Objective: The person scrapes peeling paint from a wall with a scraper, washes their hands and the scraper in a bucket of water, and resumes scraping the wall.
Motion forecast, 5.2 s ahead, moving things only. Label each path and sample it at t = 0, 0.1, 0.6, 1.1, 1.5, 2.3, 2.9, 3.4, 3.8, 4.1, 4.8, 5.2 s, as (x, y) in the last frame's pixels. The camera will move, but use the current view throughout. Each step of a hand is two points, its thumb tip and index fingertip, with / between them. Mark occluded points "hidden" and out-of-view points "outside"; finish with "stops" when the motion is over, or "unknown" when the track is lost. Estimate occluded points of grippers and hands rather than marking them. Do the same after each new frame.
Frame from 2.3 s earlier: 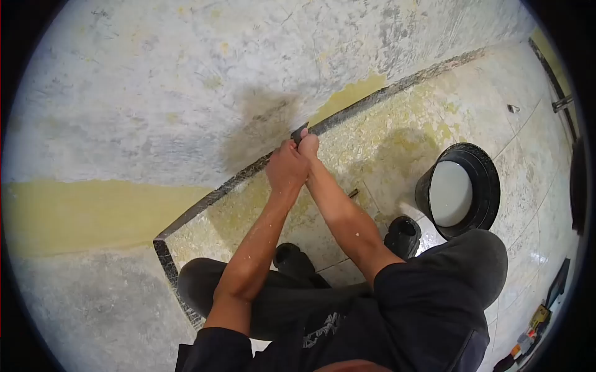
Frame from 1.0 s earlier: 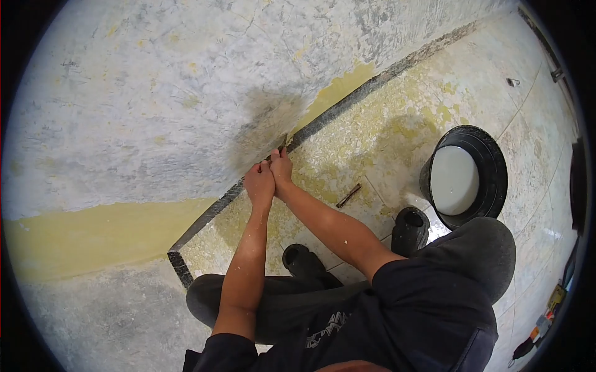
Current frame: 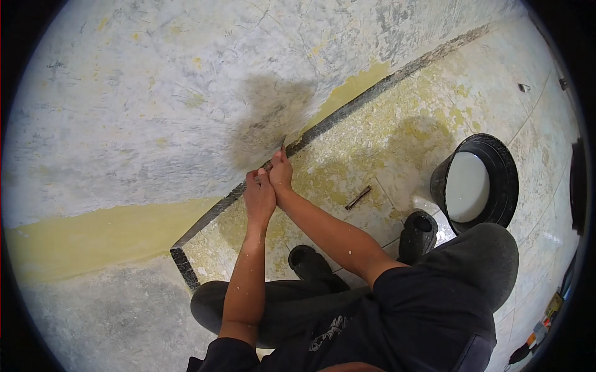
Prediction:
metal paint scraper: (281, 149) (280, 148) (292, 140) (283, 144) (282, 145) (291, 138) (309, 126) (309, 126) (308, 125) (327, 118) (308, 125) (319, 120)
left hand: (262, 170)/(257, 172) (257, 170)/(256, 172) (264, 157)/(270, 160) (256, 165)/(268, 166) (258, 169)/(270, 171) (261, 160)/(272, 163) (288, 143)/(293, 150) (290, 145)/(296, 150) (289, 144)/(294, 151) (312, 129)/(314, 140) (292, 147)/(296, 149) (301, 136)/(303, 143)
right hand: (275, 153)/(280, 145) (274, 153)/(280, 146) (285, 146)/(292, 143) (277, 149)/(285, 144) (276, 150)/(281, 146) (285, 141)/(290, 138) (309, 129)/(308, 129) (303, 130)/(299, 127) (303, 127)/(300, 124) (327, 119)/(322, 120) (304, 129)/(304, 124) (315, 123)/(315, 122)

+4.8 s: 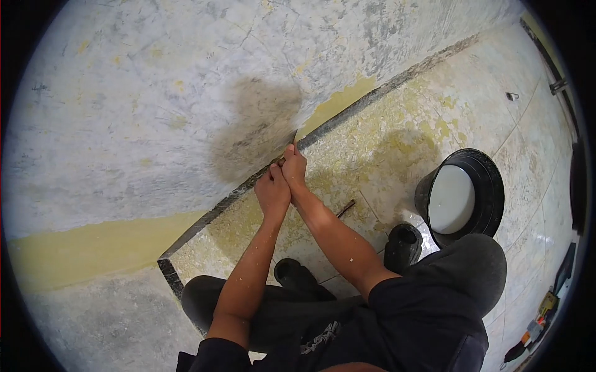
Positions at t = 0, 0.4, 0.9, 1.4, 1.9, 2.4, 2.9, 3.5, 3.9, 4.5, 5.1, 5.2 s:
metal paint scraper: (292, 141) (303, 135) (291, 146) (298, 144) (295, 146) (283, 153) stops
left hand: (275, 164)/(280, 166) (285, 153)/(287, 160) (274, 169)/(280, 171) (281, 160)/(286, 165) (276, 162)/(281, 168) (265, 174)/(271, 178) (266, 173)/(272, 175) (268, 173)/(272, 175) (272, 170)/(275, 177) (279, 164)/(280, 173) (282, 170)/(278, 174) (283, 174)/(279, 174)
right hand: (288, 145)/(289, 139) (300, 139)/(300, 136) (288, 149)/(287, 144) (299, 144)/(292, 143) (293, 144)/(287, 149) (281, 155)/(272, 160) (282, 152)/(275, 157) (282, 154)/(269, 161) (287, 151)/(273, 158) (292, 149)/(277, 155) (291, 151)/(282, 159) (287, 155)/(278, 163)

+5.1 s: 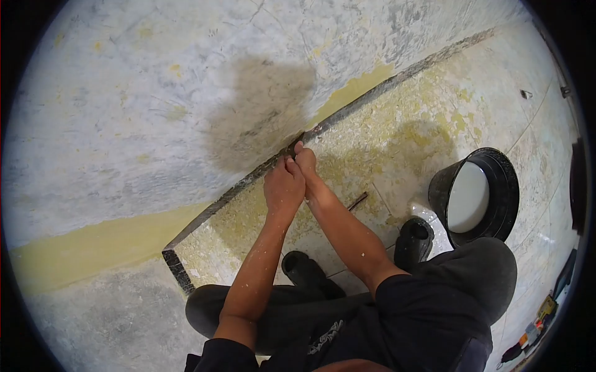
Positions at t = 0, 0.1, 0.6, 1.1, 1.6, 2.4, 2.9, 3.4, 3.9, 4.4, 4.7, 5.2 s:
left hand: (294, 162)/(288, 165) (295, 166)/(290, 166) (314, 157)/(313, 159) (311, 157)/(309, 156) (296, 143)/(302, 152) (314, 145)/(301, 148) (318, 146)/(302, 152) (314, 142)/(300, 147) (322, 148)/(306, 152) (328, 148)/(311, 150) (328, 149)/(313, 153) (318, 149)/(306, 153)
right hand: (301, 140)/(292, 149) (298, 144)/(288, 153) (310, 142)/(307, 143) (299, 146)/(301, 153) (297, 138)/(303, 148) (313, 136)/(318, 139) (308, 134)/(310, 138) (304, 138)/(306, 142) (305, 138)/(307, 139) (311, 133)/(314, 136) (305, 137)/(308, 139) (304, 140)/(307, 146)

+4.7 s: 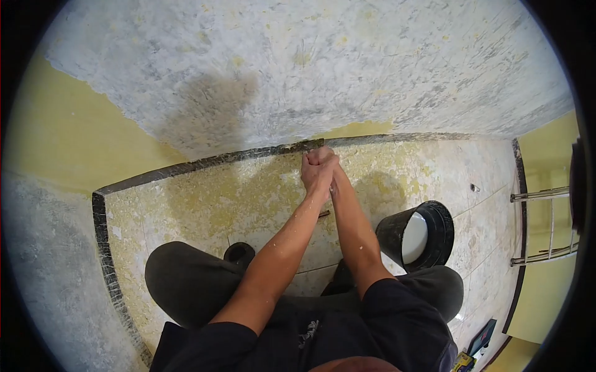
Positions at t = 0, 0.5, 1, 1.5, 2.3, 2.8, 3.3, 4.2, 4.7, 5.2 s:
metal paint scraper: (314, 145) (313, 142) (307, 144) (289, 146) (299, 146) (292, 146) (296, 147) (305, 145) (320, 141) (314, 139)
left hand: (336, 158)/(320, 157) (334, 153)/(319, 153) (304, 160)/(303, 162) (283, 160)/(284, 162) (293, 157)/(294, 158) (286, 161)/(285, 162) (288, 161)/(286, 163) (299, 154)/(296, 157) (310, 151)/(314, 155) (300, 145)/(294, 158)
right hand: (311, 144)/(314, 146) (309, 145)/(313, 150) (292, 151)/(306, 145) (271, 153)/(283, 150) (280, 149)/(294, 149) (275, 155)/(289, 150) (279, 153)/(291, 151) (288, 147)/(298, 146) (313, 142)/(312, 137) (307, 142)/(307, 140)

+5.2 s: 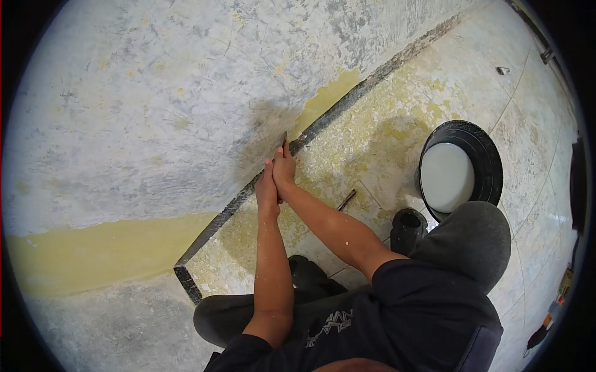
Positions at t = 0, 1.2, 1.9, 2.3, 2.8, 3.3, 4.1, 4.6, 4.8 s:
left hand: (267, 160)/(280, 168) (275, 167)/(283, 167) (279, 167)/(286, 166) (277, 161)/(284, 161) (277, 169)/(285, 167) (280, 168)/(287, 166) (279, 165)/(287, 161) (267, 178)/(275, 175) (267, 177)/(275, 175)
right hand: (279, 149)/(285, 143) (286, 147)/(290, 144) (286, 147)/(291, 143) (288, 143)/(295, 139) (285, 147)/(290, 143) (286, 148)/(293, 142) (291, 143)/(297, 137) (277, 156)/(285, 149) (277, 156)/(285, 148)

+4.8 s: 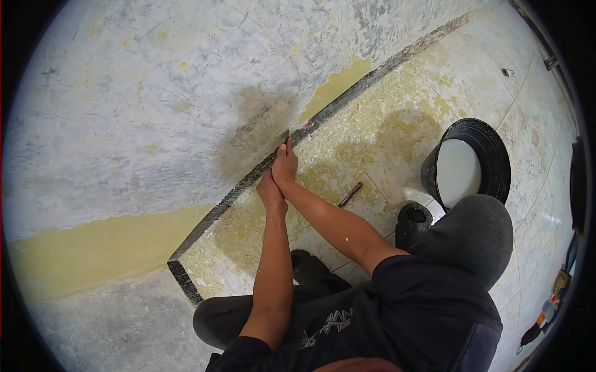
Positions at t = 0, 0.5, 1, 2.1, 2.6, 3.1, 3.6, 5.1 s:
metal paint scraper: (287, 139) (286, 141) (288, 140) (292, 134) (295, 131) (296, 131) (291, 131) (296, 129)
left hand: (271, 168)/(279, 165) (274, 170)/(280, 167) (272, 166)/(279, 164) (278, 162)/(286, 159) (280, 159)/(288, 157) (282, 157)/(292, 157) (276, 158)/(284, 156) (278, 158)/(287, 156)
right hand: (282, 145)/(290, 137) (282, 147)/(288, 140) (284, 143)/(289, 138) (290, 139)/(294, 135) stops

